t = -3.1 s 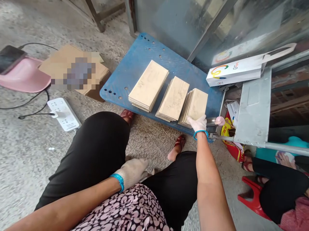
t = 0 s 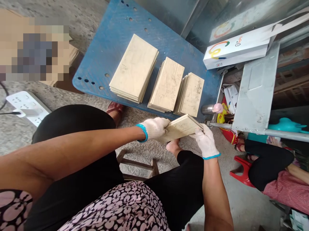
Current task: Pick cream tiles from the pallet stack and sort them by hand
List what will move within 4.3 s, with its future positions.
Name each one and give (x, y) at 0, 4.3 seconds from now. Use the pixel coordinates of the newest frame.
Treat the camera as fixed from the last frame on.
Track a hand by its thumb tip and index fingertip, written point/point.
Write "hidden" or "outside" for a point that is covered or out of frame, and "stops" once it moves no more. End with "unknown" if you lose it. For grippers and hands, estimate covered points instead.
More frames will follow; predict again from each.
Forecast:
left hand: (164, 131)/(165, 129) (196, 119)/(193, 111)
right hand: (194, 128)/(193, 126) (201, 109)/(199, 110)

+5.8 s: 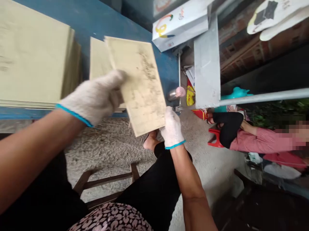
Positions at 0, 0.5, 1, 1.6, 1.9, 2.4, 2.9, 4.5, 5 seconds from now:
small bunch of cream tiles: (139, 85) (117, 91) (140, 113) (147, 123) (146, 132) (141, 133) (135, 128) hidden hidden

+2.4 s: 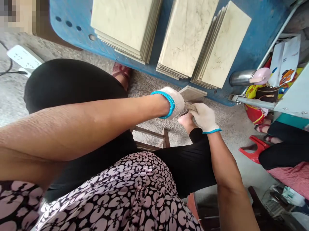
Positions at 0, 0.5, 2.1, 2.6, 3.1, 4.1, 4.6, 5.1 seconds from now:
small bunch of cream tiles: (188, 107) (184, 100) hidden hidden hidden (191, 94) stops
small bunch of cream tiles: (225, 46) (225, 46) (225, 46) (225, 46) (224, 53) (208, 86) (206, 91) (217, 97)
left hand: (170, 115)/(173, 111) (164, 105)/(166, 104) (205, 89)/(205, 78) (208, 88)/(206, 74) (211, 84)/(209, 80) (196, 109)/(195, 108) (188, 117)/(184, 113) (221, 103)/(219, 88)
right hand: (191, 110)/(190, 109) (187, 103)/(188, 101) (224, 78)/(218, 79) (222, 79)/(216, 80) (226, 78)/(220, 82) (218, 82)/(211, 85) (223, 80)/(212, 83) (235, 97)/(223, 91)

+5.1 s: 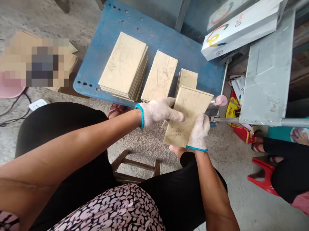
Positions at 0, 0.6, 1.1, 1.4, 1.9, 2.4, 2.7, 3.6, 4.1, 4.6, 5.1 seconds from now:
small bunch of cream tiles: (187, 117) (176, 138) (170, 134) (170, 128) (169, 126) (170, 124) (171, 123) hidden hidden hidden hidden
small bunch of cream tiles: (188, 81) (188, 81) (188, 81) (188, 81) (188, 81) (188, 81) (188, 81) (188, 81) (188, 81) (188, 81) (184, 87)
left hand: (184, 119)/(185, 110) (167, 142)/(166, 142) (166, 139)/(168, 136) (167, 134)/(168, 120) (165, 134)/(164, 126) (167, 133)/(167, 124) (167, 131)/(164, 121) (181, 117)/(176, 105) (180, 116)/(175, 104) (182, 113)/(177, 104) (183, 113)/(178, 106)
right hand: (201, 116)/(194, 113) (184, 141)/(181, 135) (174, 140)/(175, 136) (174, 132)/(176, 131) (175, 131)/(176, 129) (175, 130)/(176, 127) (177, 121)/(179, 125) (191, 109)/(191, 113) (192, 108)/(192, 113) (194, 106)/(192, 110) (192, 107)/(190, 111)

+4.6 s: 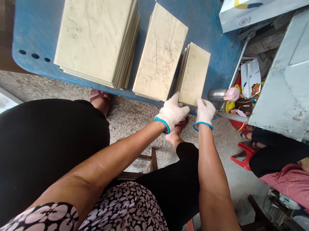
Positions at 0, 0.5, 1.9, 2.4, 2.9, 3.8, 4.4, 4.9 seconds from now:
small bunch of cream tiles: (195, 75) (193, 77) (187, 117) (177, 138) (174, 138) (175, 122) (174, 119) hidden
left hand: (187, 110)/(179, 96) (188, 111)/(181, 98) (190, 109)/(188, 108) (180, 137)/(177, 133) (164, 138)/(167, 132) unknown
right hand: (200, 99)/(196, 104) (196, 100)/(193, 104) (194, 138)/(191, 135) (196, 143)/(198, 132) (181, 142)/(179, 136) (180, 127)/(179, 122) (180, 123)/(180, 119) (195, 106)/(197, 102)

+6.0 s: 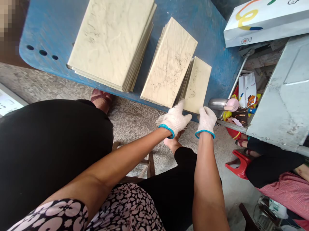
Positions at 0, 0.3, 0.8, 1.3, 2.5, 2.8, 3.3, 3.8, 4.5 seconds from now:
small bunch of cream tiles: (197, 85) (199, 88) (197, 100) (190, 117) (176, 136) (175, 132) (175, 128) hidden hidden
left hand: (189, 115)/(182, 100) (191, 113)/(187, 102) (187, 118)/(186, 116) (187, 114)/(186, 111) (161, 137)/(162, 135) (161, 131)/(162, 130) (163, 129)/(159, 126) unknown
right hand: (200, 108)/(199, 109) (205, 109)/(207, 108) (204, 120)/(203, 118) (194, 138)/(192, 135) (184, 141)/(182, 136) (182, 137)/(180, 132) (181, 133)/(179, 135) (200, 118)/(199, 115) (196, 110)/(192, 108)

